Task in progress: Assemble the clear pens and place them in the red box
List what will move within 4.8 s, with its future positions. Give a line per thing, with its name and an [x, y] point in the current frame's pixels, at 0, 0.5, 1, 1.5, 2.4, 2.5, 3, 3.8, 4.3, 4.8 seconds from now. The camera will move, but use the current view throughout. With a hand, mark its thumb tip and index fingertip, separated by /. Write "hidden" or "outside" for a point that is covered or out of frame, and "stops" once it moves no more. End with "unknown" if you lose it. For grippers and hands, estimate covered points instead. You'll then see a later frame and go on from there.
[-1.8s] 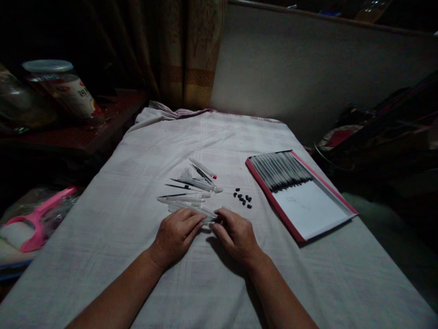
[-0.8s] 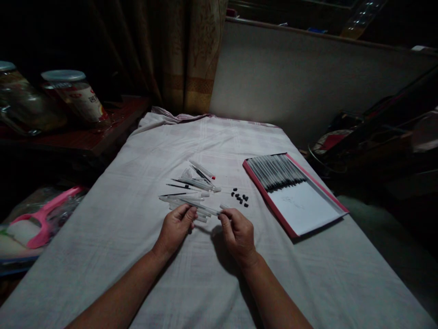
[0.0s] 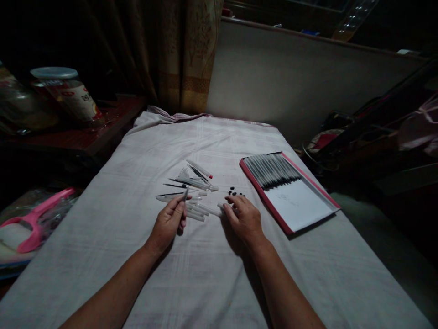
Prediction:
clear pen: [183, 203] [195, 213] [197, 216] [198, 217] [201, 220] [200, 220] [213, 205] [290, 160] stops
clear pen cap: [221, 207] [223, 201] [225, 206] [221, 208] [211, 217] [211, 217] [227, 200] hidden hidden hidden
left hand: [186, 202]/[190, 197] [198, 215]/[203, 209] [199, 218]/[205, 212] [201, 221]/[207, 215] [202, 223]/[206, 220] [202, 223]/[206, 220] [201, 216]/[205, 211] [198, 211]/[202, 209] stops
right hand: [225, 204]/[223, 200] [223, 203]/[221, 197] [225, 207]/[221, 201] [222, 208]/[220, 204] [218, 217]/[210, 216] [217, 216]/[209, 216] [228, 201]/[224, 200] [292, 162]/[291, 161] [288, 165]/[288, 164] [280, 162]/[278, 159]

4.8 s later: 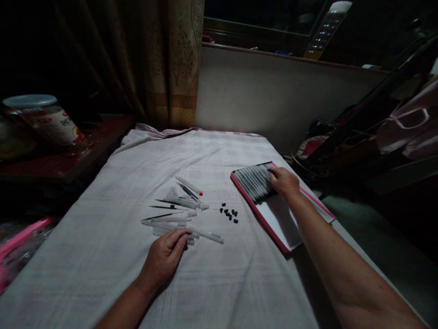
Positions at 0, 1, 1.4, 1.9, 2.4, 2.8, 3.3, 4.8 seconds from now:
clear pen barrel: hidden hidden hidden hidden [175, 228] [174, 228] [177, 226] [188, 225]
black ink refill: hidden [189, 193] [189, 198] [191, 200] [199, 215] [205, 215] [208, 216] [233, 218]
left hand: [186, 236]/[191, 234] [180, 234]/[190, 229] [180, 234]/[190, 229] [179, 232]/[188, 227] [183, 231]/[188, 227] [183, 230]/[186, 226] [179, 228]/[184, 224] [185, 232]/[187, 226]
right hand: [270, 174]/[268, 170] [202, 204]/[204, 201] [201, 209]/[206, 201] [205, 208]/[209, 203] [213, 233]/[211, 230] [215, 234]/[212, 233] [221, 233]/[219, 230] [263, 218]/[261, 219]

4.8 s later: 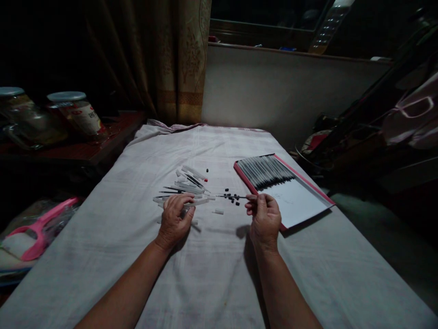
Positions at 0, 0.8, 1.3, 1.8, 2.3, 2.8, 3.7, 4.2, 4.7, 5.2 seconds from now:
clear pen barrel: [194, 202] [200, 207] [201, 207] [203, 207] [195, 203] [194, 205] [202, 208] stops
black ink refill: [234, 196] [215, 206] [208, 208] hidden hidden hidden hidden hidden hidden hidden
black pen end plug: hidden hidden hidden hidden hidden [227, 191] [219, 208] stops
left hand: [192, 207]/[193, 203] [195, 209]/[199, 205] [194, 212]/[200, 204] [194, 212]/[201, 205] [191, 208]/[195, 203] [191, 209]/[195, 204] [196, 214]/[202, 206] stops
right hand: [260, 194]/[259, 198] [230, 206]/[226, 204] [224, 213]/[221, 211] [225, 212]/[220, 209] [226, 211]/[221, 208] [227, 196]/[225, 197] [221, 211]/[217, 208] [222, 210]/[219, 220] [221, 213]/[218, 212] [222, 214]/[219, 213]

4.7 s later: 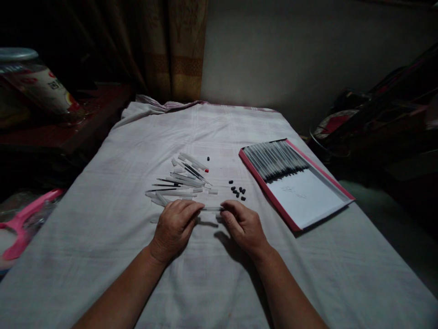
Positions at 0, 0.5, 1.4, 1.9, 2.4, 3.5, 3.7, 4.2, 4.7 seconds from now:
clear pen barrel: [203, 208] [203, 208] [203, 209] [203, 209] [203, 210] [192, 203] [172, 210] [192, 210] [198, 212]
clear pen cap: [219, 217] [219, 217] [219, 217] [219, 217] [219, 217] [222, 213] [223, 213] [221, 205] [218, 211]
left hand: [197, 214]/[203, 207] [197, 214]/[203, 207] [197, 214]/[203, 207] [197, 214]/[203, 207] [198, 215]/[205, 208] [185, 198]/[186, 196] [169, 191]/[174, 191] [193, 214]/[198, 202] [197, 218]/[200, 207]
right hand: [224, 211]/[220, 210] [225, 212]/[222, 212] [225, 213]/[222, 210] [225, 213]/[221, 213] [224, 212]/[221, 217] [220, 212]/[216, 223] [220, 214]/[219, 205] [226, 208]/[222, 208] [223, 212]/[219, 210]

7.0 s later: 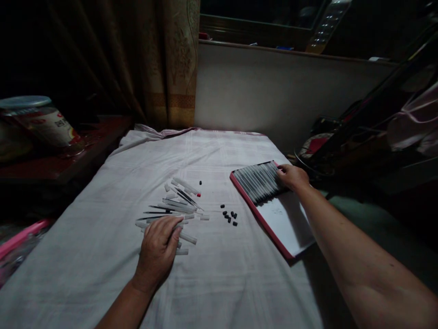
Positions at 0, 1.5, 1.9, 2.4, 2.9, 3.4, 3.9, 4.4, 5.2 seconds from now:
clear pen barrel: hidden hidden hidden [158, 228] [155, 227] [154, 224] [161, 225] [171, 234] [164, 235]
black ink refill: hidden [185, 197] [185, 197] [189, 205] [192, 204] [203, 218] [202, 223] [187, 232] hidden
left hand: [178, 229]/[182, 219] [168, 227]/[177, 220] [171, 228]/[178, 216] [168, 236]/[171, 227] [160, 236]/[168, 222] [155, 234]/[164, 224] [156, 235]/[165, 224] [166, 242]/[174, 231] [166, 242]/[172, 232]
right hand: [278, 171]/[278, 168] [199, 194]/[202, 192] [203, 200]/[203, 200] [206, 218]/[202, 214] [212, 207]/[210, 206] [229, 218]/[227, 215] [226, 220]/[226, 217] [205, 234]/[199, 231] [228, 226]/[228, 225]

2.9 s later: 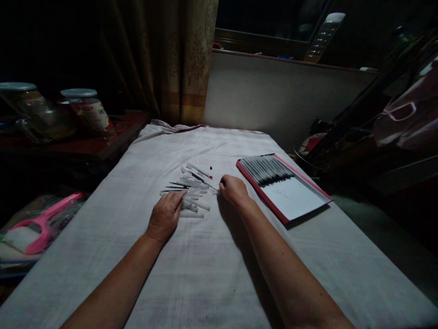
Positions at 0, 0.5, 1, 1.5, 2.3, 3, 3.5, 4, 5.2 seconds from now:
clear pen barrel: [178, 194] [177, 191] [182, 193] [191, 198] [186, 199] [195, 201] stops
black ink refill: [205, 182] [217, 186] [216, 190] [204, 197] hidden hidden hidden hidden hidden
black pen end plug: hidden hidden hidden hidden [237, 195] [215, 201] stops
left hand: [181, 200]/[187, 191] [178, 199]/[184, 193] [179, 200]/[185, 193] [187, 204]/[193, 197] [188, 204]/[191, 198] [190, 207]/[195, 201] [191, 208]/[196, 202] stops
right hand: [222, 184]/[220, 185] [238, 186]/[236, 186] [236, 187]/[235, 188] [218, 199]/[214, 197] [236, 198]/[236, 198] [217, 201]/[216, 199] [216, 204]/[211, 202] [215, 204]/[214, 214] [216, 206]/[212, 205]

